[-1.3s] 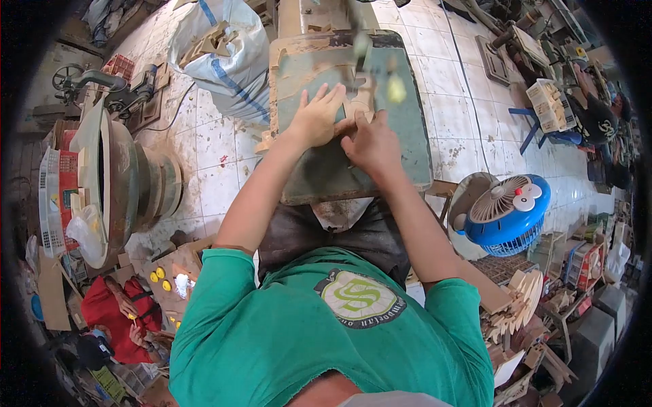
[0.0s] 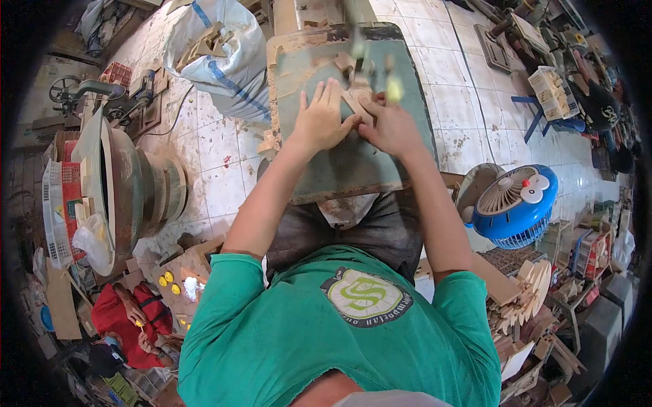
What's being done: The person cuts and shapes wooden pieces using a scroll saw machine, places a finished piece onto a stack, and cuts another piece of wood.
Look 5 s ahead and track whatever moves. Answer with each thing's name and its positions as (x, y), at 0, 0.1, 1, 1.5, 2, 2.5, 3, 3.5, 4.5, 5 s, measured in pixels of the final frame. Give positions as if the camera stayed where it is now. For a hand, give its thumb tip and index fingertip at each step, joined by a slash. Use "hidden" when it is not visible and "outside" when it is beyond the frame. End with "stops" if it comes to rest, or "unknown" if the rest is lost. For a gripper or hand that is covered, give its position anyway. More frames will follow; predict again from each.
flat wooden workpiece: (358, 100) (357, 99) (356, 93) (358, 97) (358, 110) (361, 111) (355, 112) stops
left hand: (356, 118)/(332, 82) (357, 118)/(330, 83) (359, 117)/(330, 80) (348, 116)/(342, 75) (351, 134)/(335, 101) (350, 147)/(349, 115) (335, 142)/(343, 111) (318, 132)/(337, 105) (331, 143)/(341, 97) (344, 148)/(345, 91)

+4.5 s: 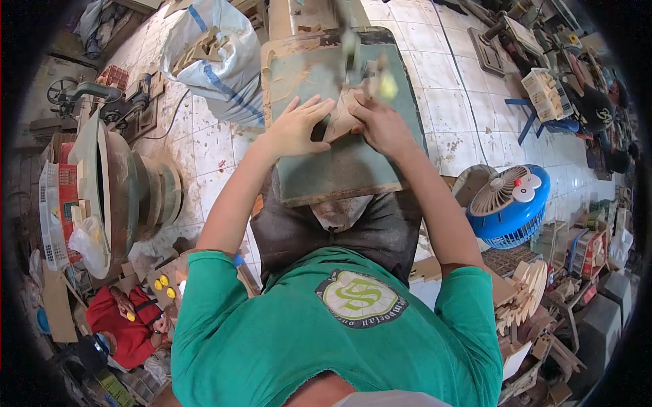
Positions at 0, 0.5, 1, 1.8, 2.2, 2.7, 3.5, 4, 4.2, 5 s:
left hand: (323, 146)/(333, 101) (337, 151)/(337, 95) (340, 147)/(336, 95) (339, 144)/(335, 94) unknown

